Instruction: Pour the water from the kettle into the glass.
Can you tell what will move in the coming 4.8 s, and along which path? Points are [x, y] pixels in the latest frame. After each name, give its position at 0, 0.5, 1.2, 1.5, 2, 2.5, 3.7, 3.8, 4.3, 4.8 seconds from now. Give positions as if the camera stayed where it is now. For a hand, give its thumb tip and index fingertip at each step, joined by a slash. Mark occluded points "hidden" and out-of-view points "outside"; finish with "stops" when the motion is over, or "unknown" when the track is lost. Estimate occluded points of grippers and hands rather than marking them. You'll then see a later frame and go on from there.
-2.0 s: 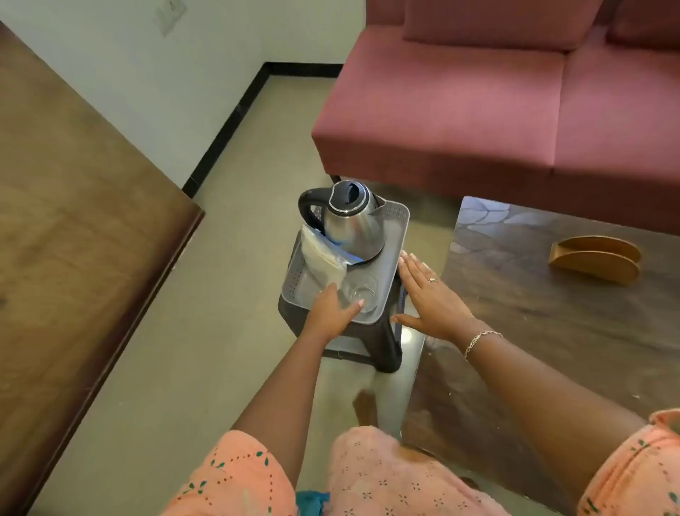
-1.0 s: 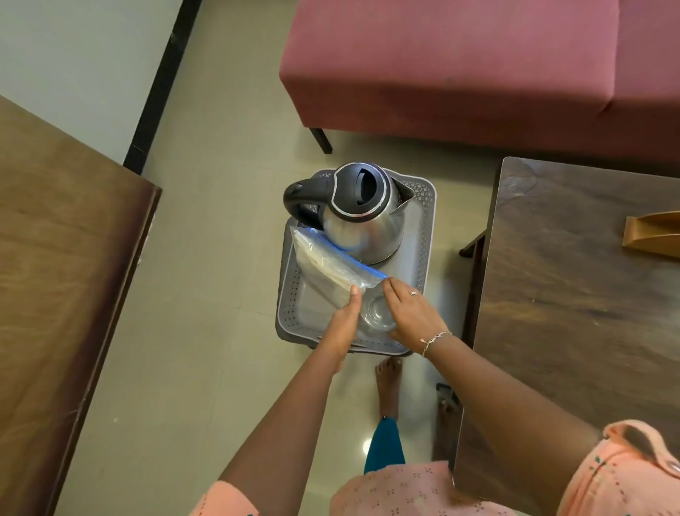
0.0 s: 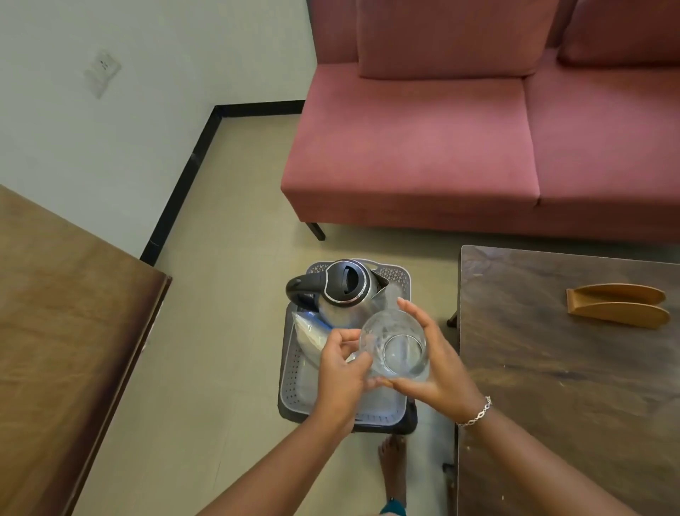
steel electric kettle: [348, 293] [348, 293] [349, 305] [346, 312] [331, 329] [365, 317] [599, 394] [602, 396] [601, 402] [601, 402]
clear drinking glass: [395, 346] [404, 334] [425, 321] [435, 323] [465, 336] [527, 351] [665, 408] [669, 410] [661, 417] [668, 422]
left hand: [374, 346]/[369, 337] [332, 298]/[316, 276] [312, 313]/[312, 298] [310, 327]/[312, 316] [299, 358]/[290, 350] [305, 343]/[314, 318] [619, 376]/outside [632, 384]/outside [655, 366]/outside outside
right hand: [380, 381]/[398, 303] [387, 371]/[407, 302] [406, 356]/[429, 290] [417, 357]/[441, 290] [444, 376]/[475, 303] [515, 406]/[546, 314] [647, 464]/outside [649, 466]/outside [643, 473]/outside [645, 475]/outside

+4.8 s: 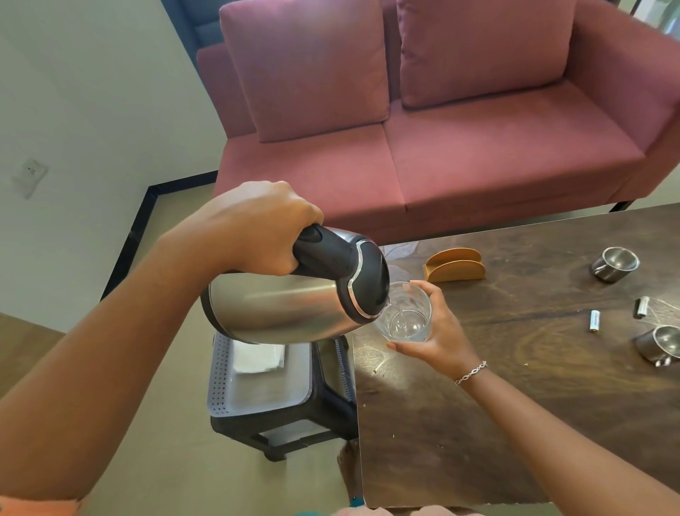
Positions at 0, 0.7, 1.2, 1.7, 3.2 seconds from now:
left hand: [291, 249]/[288, 241] [290, 241]/[291, 234] [290, 239]/[291, 231] [290, 234]/[292, 226] [297, 238]/[300, 231]

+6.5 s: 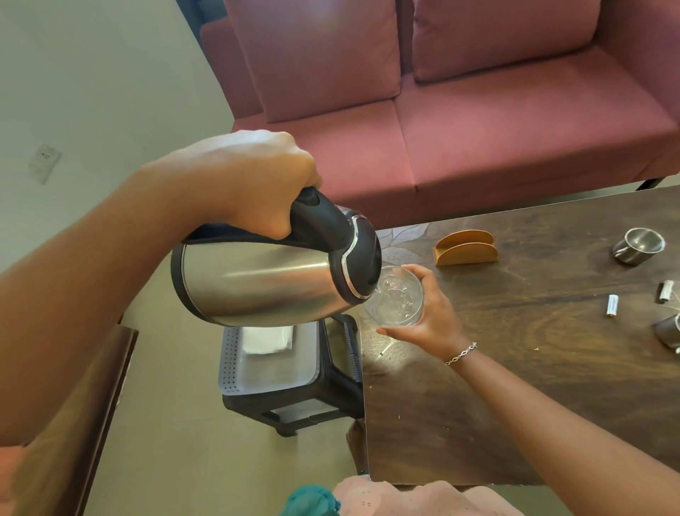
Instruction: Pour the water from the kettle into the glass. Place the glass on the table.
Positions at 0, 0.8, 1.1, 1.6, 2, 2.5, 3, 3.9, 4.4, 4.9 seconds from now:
steel electric kettle: [278, 268] [273, 285] [252, 312] [245, 329] [253, 340] [248, 350] [252, 350] stops
clear drinking glass: [394, 297] [377, 293] [359, 299] [295, 302] [259, 296] [237, 288] [232, 286] [274, 273] [383, 271] [519, 285]
left hand: [275, 216]/[275, 210] [202, 271]/[209, 258] [189, 314]/[193, 299] [194, 337]/[206, 322] [216, 345]/[222, 333] [203, 358]/[208, 349] [211, 366]/[210, 355] [236, 241]/[272, 241] [353, 237]/[374, 243] [501, 248]/[485, 257]
right hand: [375, 330]/[398, 266] [364, 329]/[386, 263] [352, 335]/[369, 270] [297, 335]/[320, 275] [266, 325]/[293, 271] [245, 315]/[277, 266] [238, 315]/[272, 264] [274, 308]/[307, 253] [375, 309]/[400, 252] [504, 319]/[516, 275]

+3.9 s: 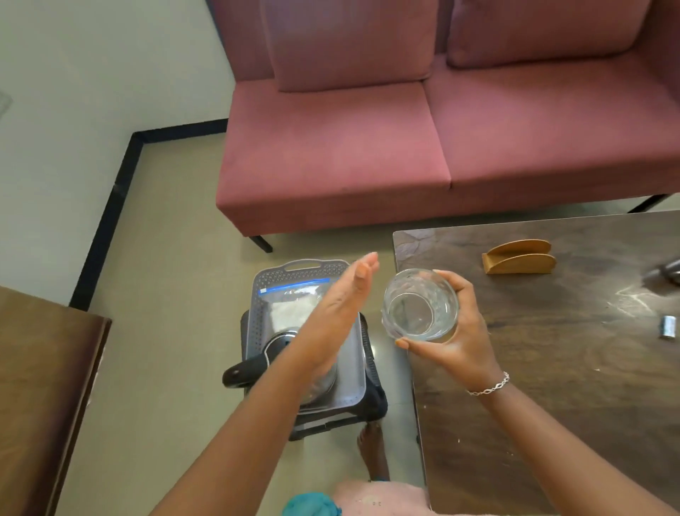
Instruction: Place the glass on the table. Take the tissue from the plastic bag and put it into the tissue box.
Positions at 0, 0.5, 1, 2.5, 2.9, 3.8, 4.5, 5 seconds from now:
clear drinking glass: [419, 306] [589, 310] outside [664, 314] [669, 325] stops
left hand: [376, 262]/[382, 254] [561, 273]/[505, 264] [676, 285]/[597, 281] [622, 325]/[583, 300] [538, 341]/[503, 303] [305, 327]/[279, 296] [258, 387]/[262, 338] [257, 392]/[269, 345]
right hand: [396, 344]/[428, 273] [523, 350]/[543, 279] [623, 354]/[623, 302] [612, 345]/[634, 306] [541, 356]/[552, 312] [344, 314]/[340, 280] [299, 290]/[300, 279] [292, 282]/[293, 284]

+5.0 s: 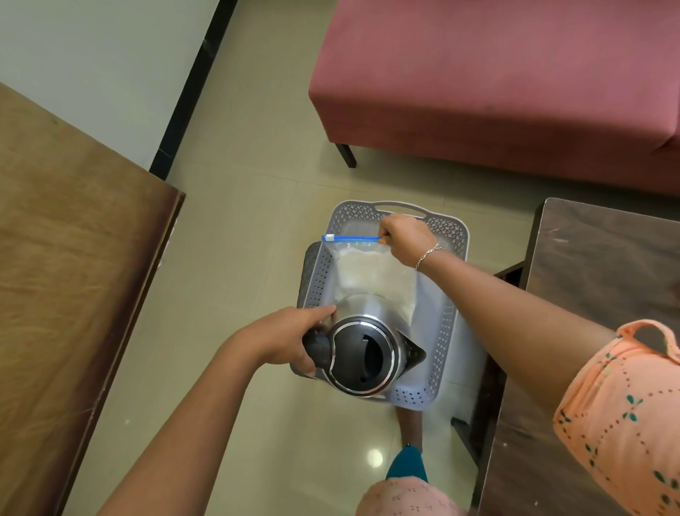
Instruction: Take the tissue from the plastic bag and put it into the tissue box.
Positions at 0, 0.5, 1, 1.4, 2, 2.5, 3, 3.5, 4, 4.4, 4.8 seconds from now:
steel electric kettle: [364, 347] [365, 339] [378, 351] stops
clear zip bag with blue seal: [373, 270] [375, 239] [623, 331] outside hidden hidden outside outside outside outside outside
white tissues: [375, 277] [374, 241] [593, 330] outside outside outside outside outside outside outside outside
left hand: [311, 370]/[337, 310] [313, 360]/[330, 310] [548, 296]/[554, 258] outside unknown
right hand: [384, 233]/[385, 235] [397, 199]/[397, 200] outside/[677, 273] outside unknown

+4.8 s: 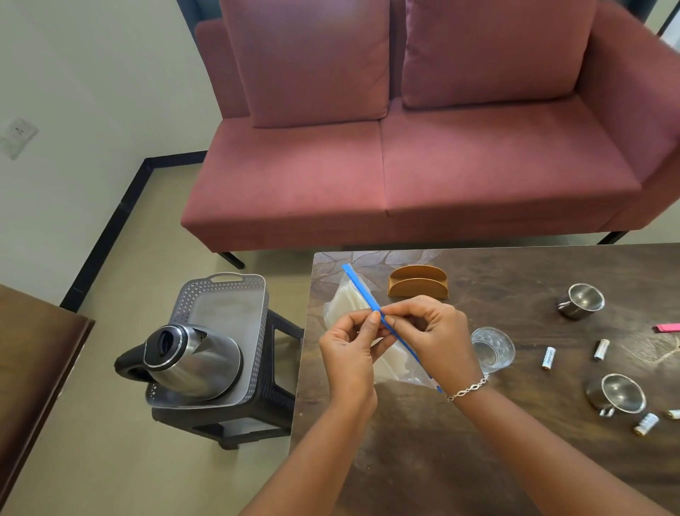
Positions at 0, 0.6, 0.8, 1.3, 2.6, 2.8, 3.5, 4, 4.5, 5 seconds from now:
clear zip bag with blue seal: [377, 330] [377, 327] [378, 330] [384, 356] [374, 342] [376, 333] [425, 334] [433, 335] [438, 350] [383, 351]
white tissues: [376, 338] [372, 335] [373, 338] [383, 373] [371, 341] [373, 336] [373, 334] [378, 329] [414, 326] [391, 317]
left hand: [375, 313]/[383, 312] [374, 313]/[385, 314] [376, 316]/[383, 317] [376, 328]/[382, 333] [330, 318]/[336, 327] [347, 311]/[351, 320] [437, 359]/[430, 362] [437, 372]/[436, 367] [417, 354]/[412, 348] [366, 306]/[366, 312]
right hand: [386, 317]/[380, 308] [386, 315]/[379, 307] [385, 318]/[379, 310] [383, 326]/[377, 317] [421, 320]/[405, 318] [403, 326]/[399, 324] unknown

